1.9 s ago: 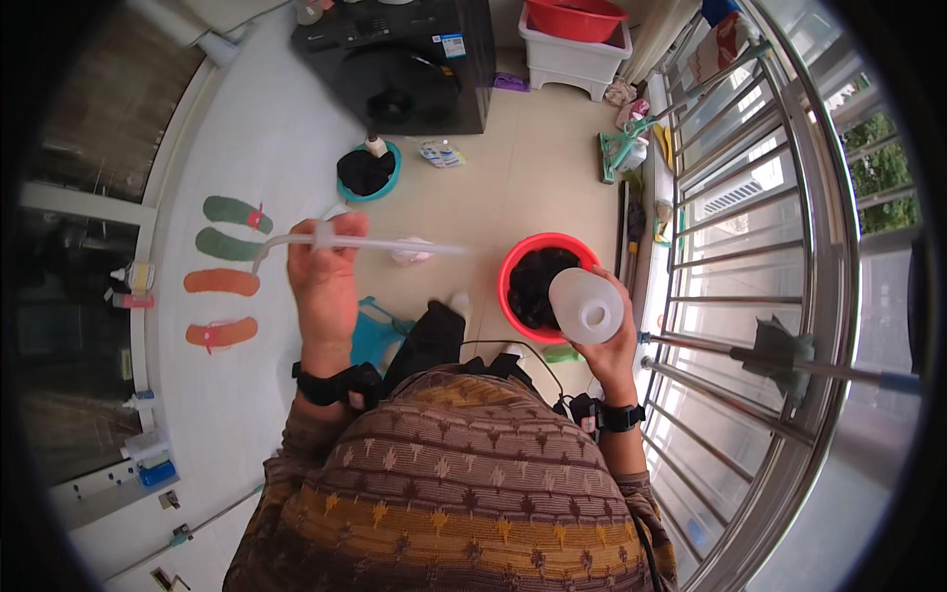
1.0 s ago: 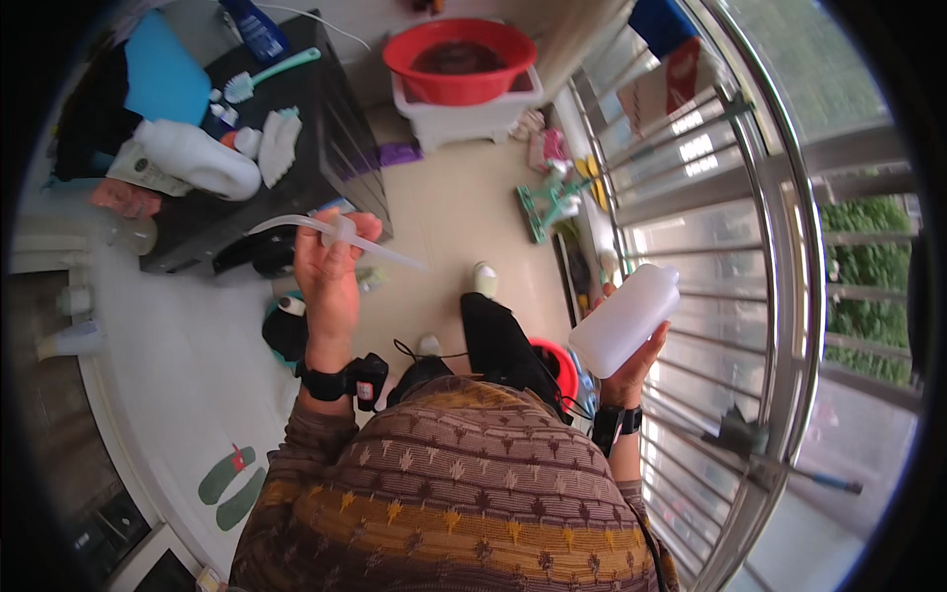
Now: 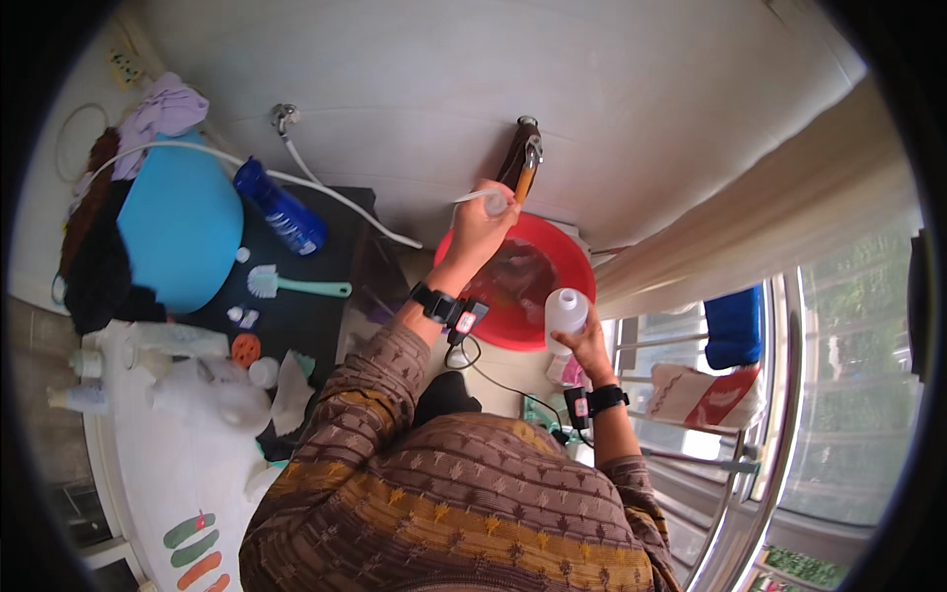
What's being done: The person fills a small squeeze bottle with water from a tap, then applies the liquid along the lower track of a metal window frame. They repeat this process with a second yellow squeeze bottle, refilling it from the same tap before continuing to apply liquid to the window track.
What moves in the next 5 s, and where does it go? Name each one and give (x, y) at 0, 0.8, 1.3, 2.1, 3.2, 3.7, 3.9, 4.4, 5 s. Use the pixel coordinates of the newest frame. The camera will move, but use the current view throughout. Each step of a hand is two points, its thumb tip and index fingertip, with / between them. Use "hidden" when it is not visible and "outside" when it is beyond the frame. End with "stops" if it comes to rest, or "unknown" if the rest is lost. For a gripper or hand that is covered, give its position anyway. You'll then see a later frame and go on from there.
translucent white squeeze bottle: (565, 315) (507, 270) (508, 265) (512, 253) (517, 245) (515, 246) hidden hidden hidden
white bottle cap with curved nozzle and tube: (494, 201) (543, 159) (544, 156) stops
chrome tap lever: (533, 154) (554, 156) (556, 152) (554, 149) (554, 148) (553, 147) (553, 147) hidden hidden
left hand: (517, 207)/(508, 202) (551, 170)/(546, 151) (553, 166)/(548, 148) (551, 161)/(547, 146) (551, 156)/(546, 142) stops
right hand: (551, 335)/(572, 295) (497, 277)/(510, 254) (495, 269)/(507, 251) (497, 254)/(507, 233) (498, 240)/(508, 224) (495, 239)/(505, 225) (498, 242)/(509, 226) stops

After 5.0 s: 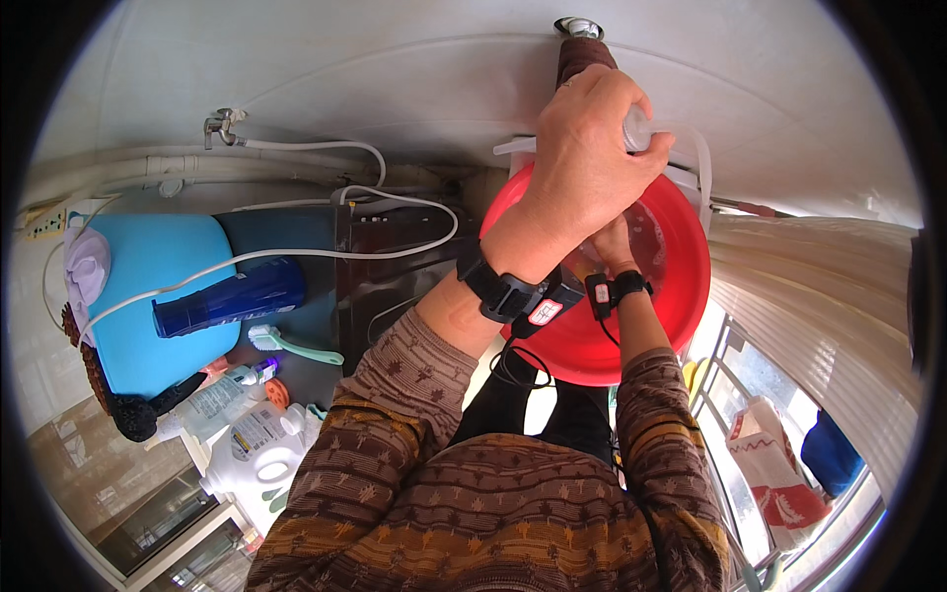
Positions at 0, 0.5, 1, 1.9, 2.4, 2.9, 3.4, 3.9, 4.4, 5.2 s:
translucent white squeeze bottle: hidden hidden (596, 241) (618, 291) (641, 305) (641, 310) (636, 323) (652, 307) (636, 313) (628, 296)
white bottle cap with curved nozzle and tube: (636, 130) (631, 138) (510, 185) (612, 284) (641, 306) (654, 308) (644, 319) (635, 271) (630, 324) (638, 262)
left hand: (652, 131)/(638, 109) (641, 141)/(639, 121) (547, 203)/(540, 164) (622, 318)/(641, 258) (657, 358)/(648, 197) (644, 333)/(683, 231) (645, 351)/(708, 252) (660, 277)/(656, 242) (660, 346)/(672, 325) (636, 275)/(640, 252)
right hand: (574, 221)/(591, 186) (576, 221)/(595, 186) (583, 257)/(604, 221) (582, 318)/(634, 258) (600, 337)/(665, 269) (605, 336)/(671, 265) (608, 363)/(651, 270) (621, 335)/(692, 265) (685, 301)/(642, 291) (608, 311)/(631, 284)

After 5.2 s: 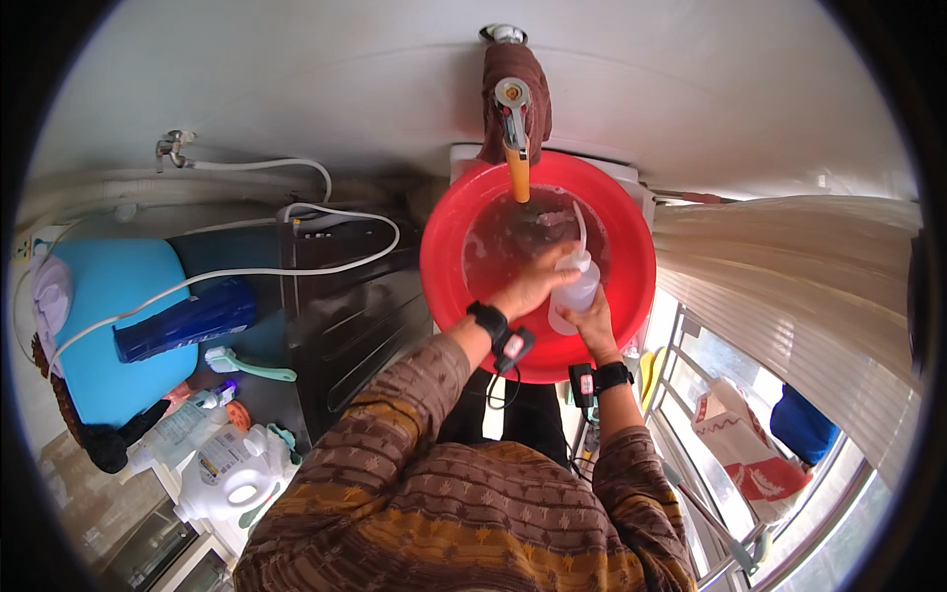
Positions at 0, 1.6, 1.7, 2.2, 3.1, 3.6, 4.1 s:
translucent white squeeze bottle: (574, 293) (556, 284) (555, 284) (554, 302) (579, 257) (561, 273) (554, 296)
white bottle cap with curved nozzle and tube: (582, 259) (534, 231) (535, 231) (563, 252) (584, 234) (578, 234) (561, 245)
left hand: (579, 271)/(583, 248) (553, 244)/(549, 223) (553, 245)/(550, 224) (569, 263)/(575, 228) (554, 248)/(553, 246) (544, 225)/(542, 223) (570, 256)/(577, 224)
right hand: (555, 309)/(577, 281) (539, 310)/(572, 267) (537, 311)/(570, 267) (548, 319)/(547, 287) (558, 270)/(580, 254) (556, 287)/(566, 259) (552, 315)/(554, 273)

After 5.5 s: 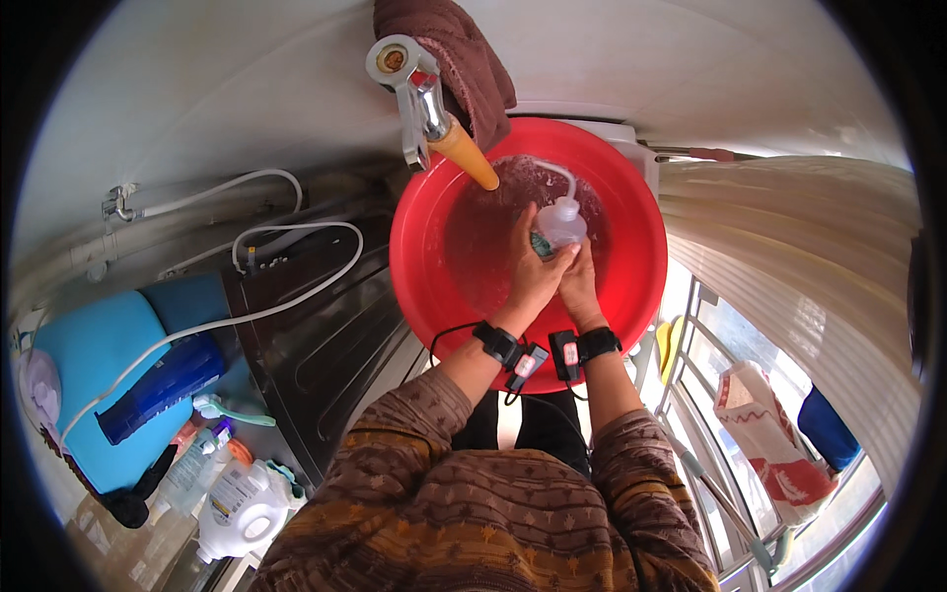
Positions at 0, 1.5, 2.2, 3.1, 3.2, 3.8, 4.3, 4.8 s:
translucent white squeeze bottle: (561, 229) (593, 269) (607, 276) (583, 312) (585, 321) outside outside outside
white bottle cap with curved nozzle and tube: (567, 207) (595, 235) (597, 241) (557, 272) (561, 276) outside outside outside
green scouring cloth: (540, 244) (503, 246) (511, 252) hidden hidden (549, 280) (549, 280) hidden
left hand: (568, 239)/(534, 201) (512, 253)/(506, 235) (515, 268)/(504, 243) (573, 378)/(588, 257) (546, 368)/(563, 233) (504, 271)/(502, 232) (732, 591)/outside outside
right hand: (540, 263)/(565, 227) (569, 292)/(612, 245) (591, 305)/(641, 252) (552, 348)/(627, 294) (554, 360)/(632, 308) outside outside outside

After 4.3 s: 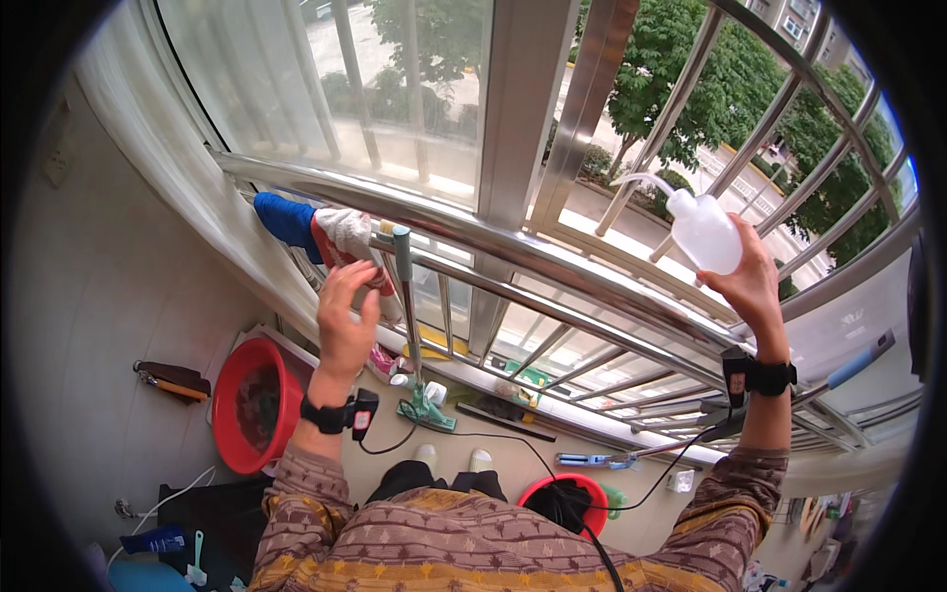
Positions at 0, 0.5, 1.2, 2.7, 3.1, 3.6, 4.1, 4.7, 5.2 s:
translucent white squeeze bottle: (707, 235) (659, 251) (642, 257) (627, 243) (651, 257) (641, 250) (661, 259) (674, 268) (682, 275)
white bottle cap with curved nozzle and tube: (679, 201) (628, 237) (611, 251) (594, 239) (618, 252) (607, 246) (629, 256) (643, 264) (650, 270)
left hand: (370, 294)/(371, 272) (510, 245)/(510, 235) (508, 253)/(506, 242) (506, 252)/(503, 239) stops
right hand: (703, 274)/(727, 212) (672, 277)/(674, 227) (663, 277)/(657, 230) (647, 263)/(642, 219) (668, 278)/(665, 235) (665, 269)/(656, 228) (681, 278)/(675, 238) (694, 285)/(688, 249) (701, 292)/(696, 256)

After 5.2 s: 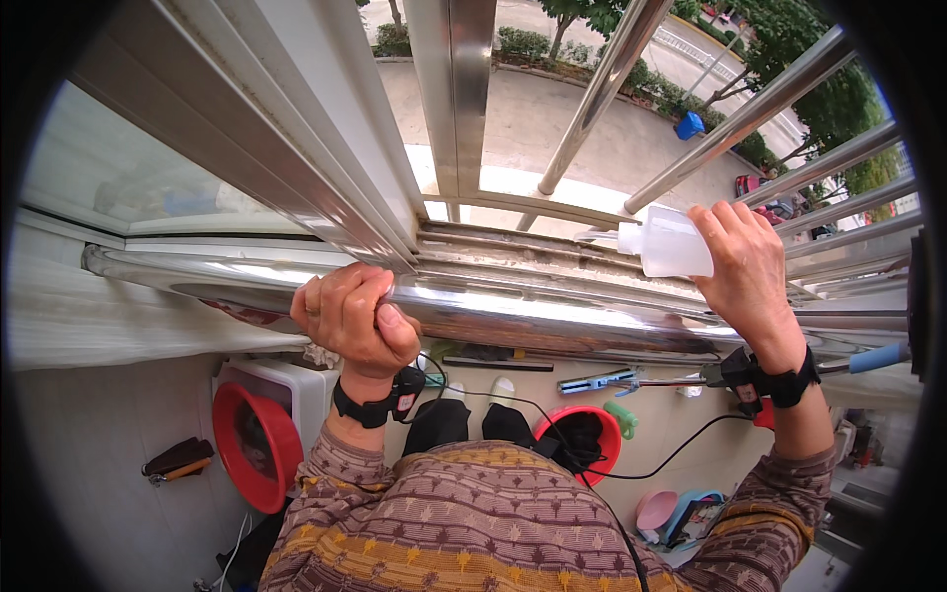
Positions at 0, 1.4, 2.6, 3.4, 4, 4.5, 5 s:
translucent white squeeze bottle: (676, 243) (668, 250) (675, 242) (670, 236) (671, 240) (677, 256) (684, 260)
left hand: (388, 302)/(382, 276) (384, 301)/(383, 275) (380, 280)/(386, 265) (380, 279)/(387, 261) (383, 278)/(388, 264) (379, 314)/(371, 284) (361, 352)/(351, 315)
right hand: (704, 263)/(698, 219) (711, 265)/(692, 225) (710, 253)/(691, 207) (708, 247)/(690, 201) (710, 255)/(693, 208) (725, 276)/(707, 219) (707, 279)/(715, 220)

